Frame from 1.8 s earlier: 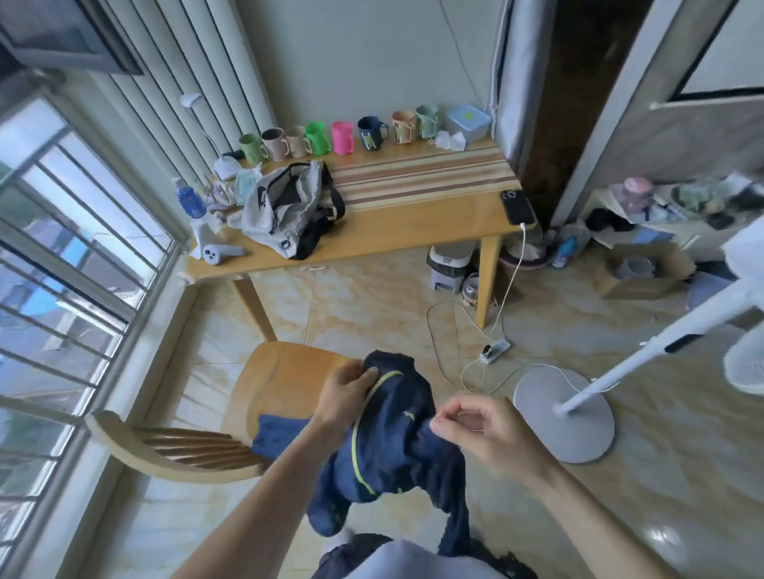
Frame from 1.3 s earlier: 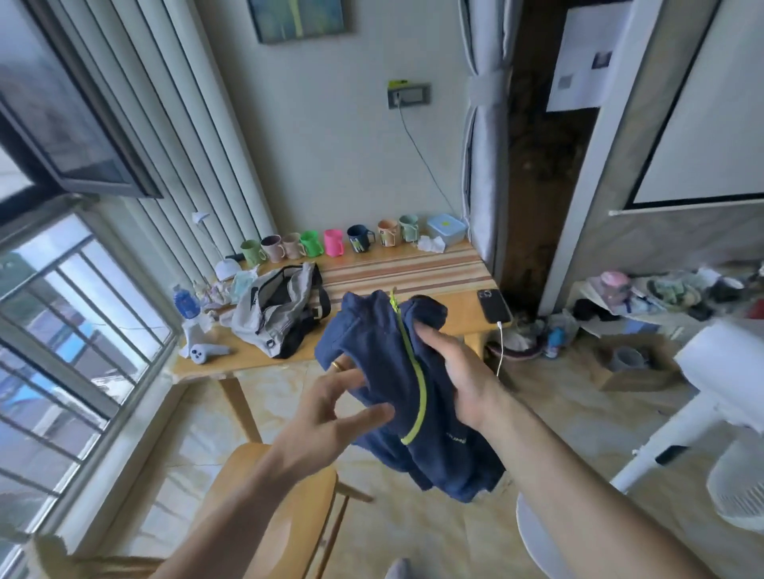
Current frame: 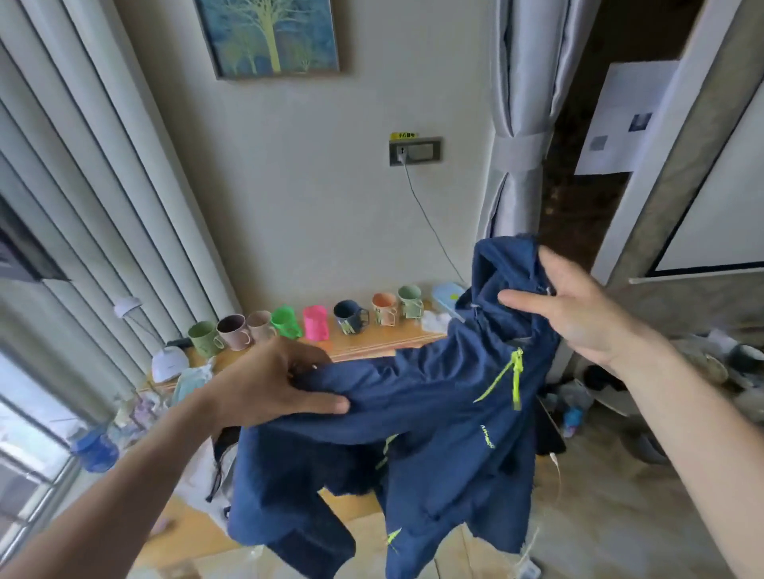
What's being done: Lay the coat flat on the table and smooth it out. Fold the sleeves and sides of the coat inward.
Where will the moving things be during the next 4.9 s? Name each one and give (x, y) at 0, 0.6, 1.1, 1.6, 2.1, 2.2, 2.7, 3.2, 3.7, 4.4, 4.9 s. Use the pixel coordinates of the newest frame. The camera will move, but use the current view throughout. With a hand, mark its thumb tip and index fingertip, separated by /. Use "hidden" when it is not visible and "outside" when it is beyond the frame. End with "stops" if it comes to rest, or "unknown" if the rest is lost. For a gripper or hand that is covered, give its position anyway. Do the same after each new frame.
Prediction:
navy blue coat with yellow zipper: (424, 418) (380, 351) (372, 382) (366, 409) (374, 421) (378, 426) (396, 381) (384, 384) (367, 422) (364, 415) (361, 419)
left hand: (351, 404)/(323, 390) (286, 315)/(284, 317) (294, 359)/(289, 362) (303, 365)/(299, 354) (400, 400)/(400, 385) (403, 413)/(402, 402) (471, 370)/(453, 355) (397, 344)/(407, 340) (323, 377)/(322, 414) (319, 389)/(319, 369) (314, 382)/(310, 383)
right hand: (497, 292)/(494, 252) (403, 227)/(404, 220) (393, 280)/(402, 268) (422, 376)/(404, 380) (484, 428)/(503, 411) (497, 433)/(508, 427) (472, 313)/(475, 320) (432, 321)/(431, 321) (418, 399)/(428, 375) (417, 362)/(411, 358) (430, 408)/(420, 388)

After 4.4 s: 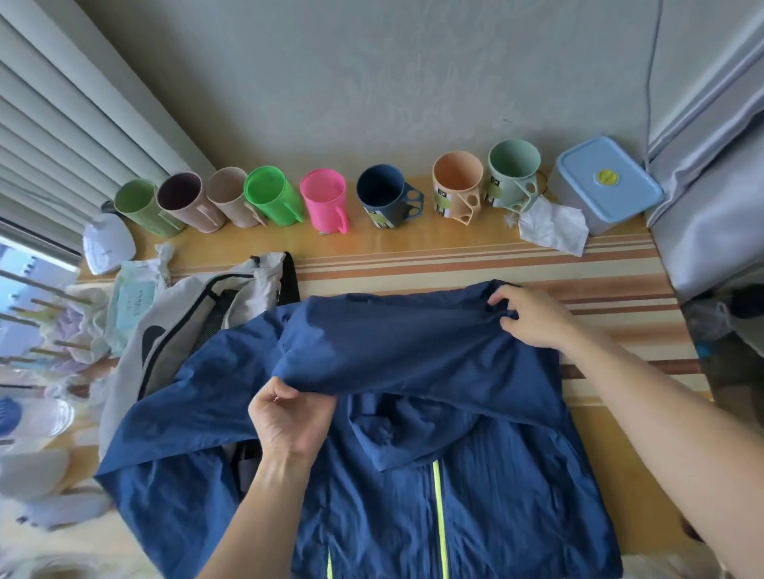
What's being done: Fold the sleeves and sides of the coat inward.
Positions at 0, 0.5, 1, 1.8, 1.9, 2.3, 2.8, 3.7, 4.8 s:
navy blue coat with yellow zipper: (388, 436) (384, 428) (374, 428) (361, 428) (342, 438) (366, 445) (403, 466) (436, 440) (429, 463)
left hand: (303, 395)/(309, 343) (306, 352)/(300, 346) (255, 394)/(226, 382) (159, 515)/(144, 565) (134, 517)/(163, 564) (70, 466)/(74, 474) (358, 453)/(402, 414) (350, 398)/(325, 411) outside/(266, 557)
right hand: (503, 321)/(492, 305) (510, 412)/(498, 373) (460, 366)/(461, 325) (212, 440)/(191, 420) (201, 439)/(182, 435) (263, 452)/(249, 461) (485, 356)/(430, 360) (581, 366)/(597, 338) outside/(613, 555)

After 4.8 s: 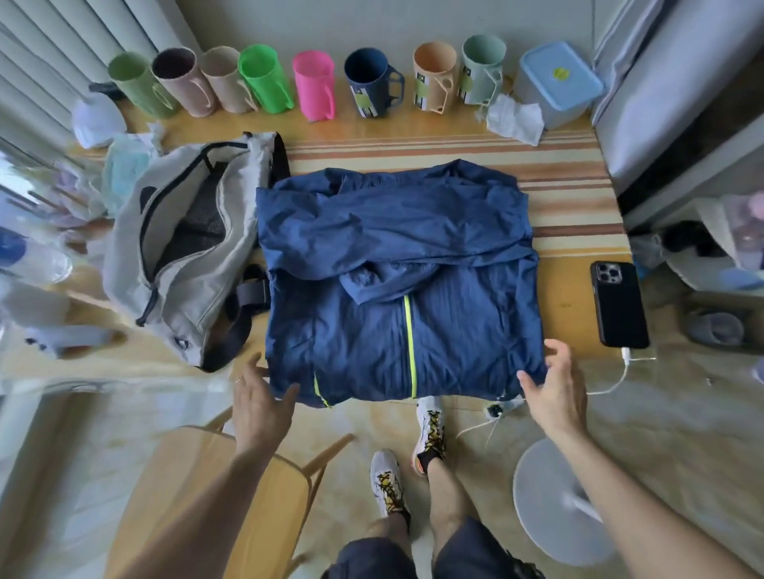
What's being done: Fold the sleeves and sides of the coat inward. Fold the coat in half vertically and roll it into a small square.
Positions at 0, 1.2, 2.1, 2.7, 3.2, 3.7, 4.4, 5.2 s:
navy blue coat with yellow zipper: (402, 286) (398, 228) (405, 213) (409, 223) (409, 222) (490, 166) (477, 210) (471, 179)
left hand: (297, 387)/(262, 362) (261, 221)/(252, 197) (261, 132)/(261, 167) (317, 206)/(261, 199) (302, 211)/(283, 207) (554, 162)/(524, 136) (417, 253)/(457, 222) (412, 171)/(412, 197)
right hand: (519, 377)/(545, 352) (527, 205)/(545, 171) (515, 152)/(514, 170) (453, 203)/(460, 189) (395, 239)/(402, 209) (569, 165)/(523, 174) (508, 237)/(495, 210) (500, 180)/(507, 178)

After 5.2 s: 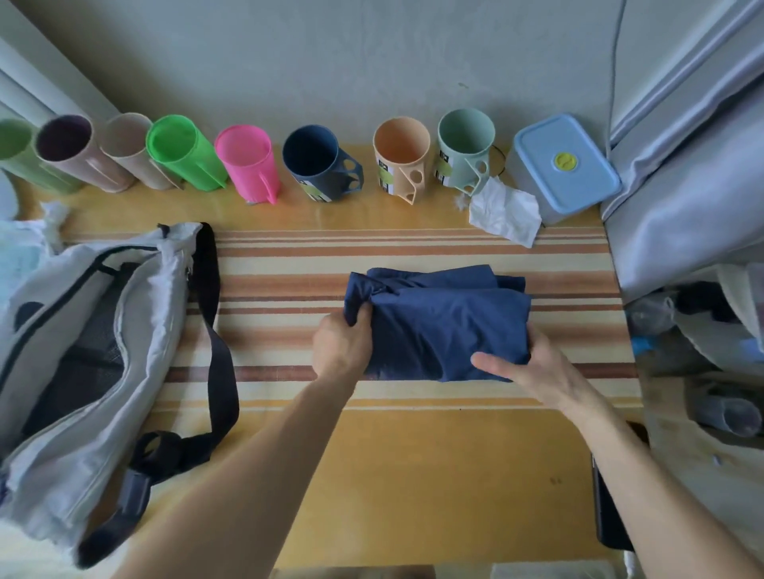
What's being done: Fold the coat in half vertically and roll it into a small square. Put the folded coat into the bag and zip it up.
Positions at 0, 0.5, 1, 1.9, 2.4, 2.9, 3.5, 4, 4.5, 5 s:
navy blue coat with yellow zipper: (438, 325) (436, 318) (496, 302) (478, 328) (201, 354) (86, 350) hidden hidden hidden hidden
light gray Nike waist bag: (86, 370) (86, 370) (86, 370) (86, 370) (86, 370) (78, 379) (71, 359) (75, 363) (44, 368) (50, 367)
left hand: (364, 300)/(365, 327) (375, 298)/(353, 329) (484, 316)/(492, 289) (478, 334)/(454, 334) (202, 366)/(185, 326) outside/(21, 380) outside (22, 469)/(3, 431) outside outside
right hand: (472, 353)/(484, 329) (422, 327)/(426, 308) (560, 280)/(499, 273) (510, 336)/(518, 301) (218, 355)/(238, 283) (91, 343)/(106, 303) outside/(47, 340) (71, 398)/(55, 402) outside outside

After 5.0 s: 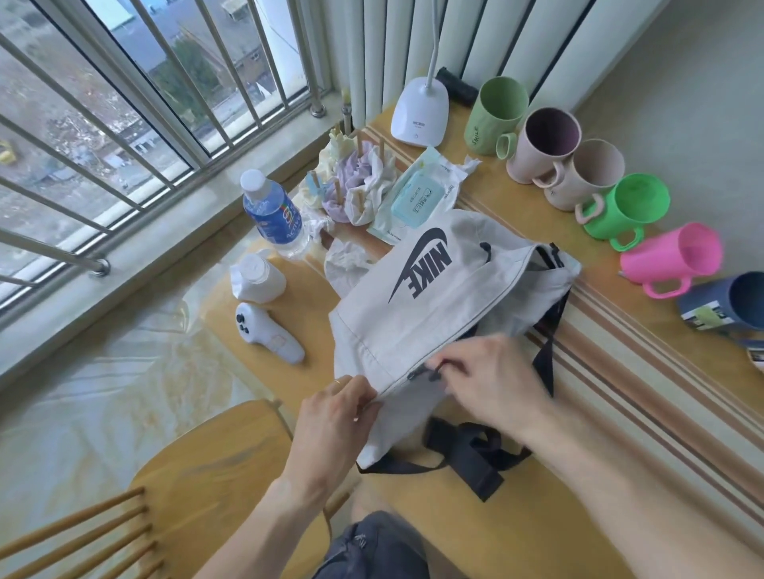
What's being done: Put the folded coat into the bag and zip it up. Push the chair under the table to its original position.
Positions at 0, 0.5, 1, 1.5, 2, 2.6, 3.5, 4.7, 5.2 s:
wooden spindle-back chair: (215, 495) (215, 495) (215, 495) (215, 495) (215, 495) (215, 495) outside outside (190, 568)
left hand: (374, 404)/(366, 407) (364, 396)/(359, 400) (364, 437)/(356, 435) outside outside outside outside outside outside
right hand: (441, 359)/(432, 371) (603, 253)/(597, 260) (446, 441)/(451, 414) outside outside unknown

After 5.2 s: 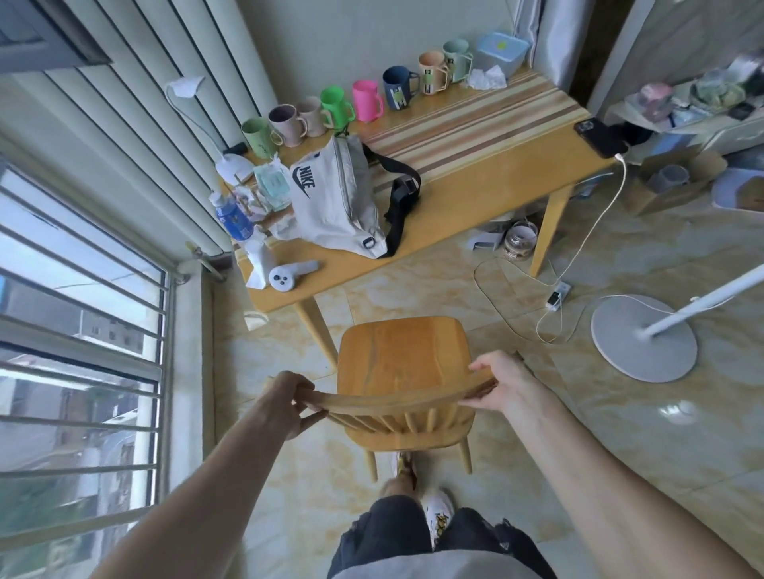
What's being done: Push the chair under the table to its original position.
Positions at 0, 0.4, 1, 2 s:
wooden spindle-back chair: (402, 382) (401, 351) (419, 295) (428, 302)
left hand: (317, 394)/(310, 389) (321, 287)/(315, 292) (355, 252)/(355, 248) (379, 242)/(357, 240)
right hand: (471, 378)/(472, 367) (453, 262)/(461, 267) (467, 211)/(473, 204) (479, 201)/(496, 185)

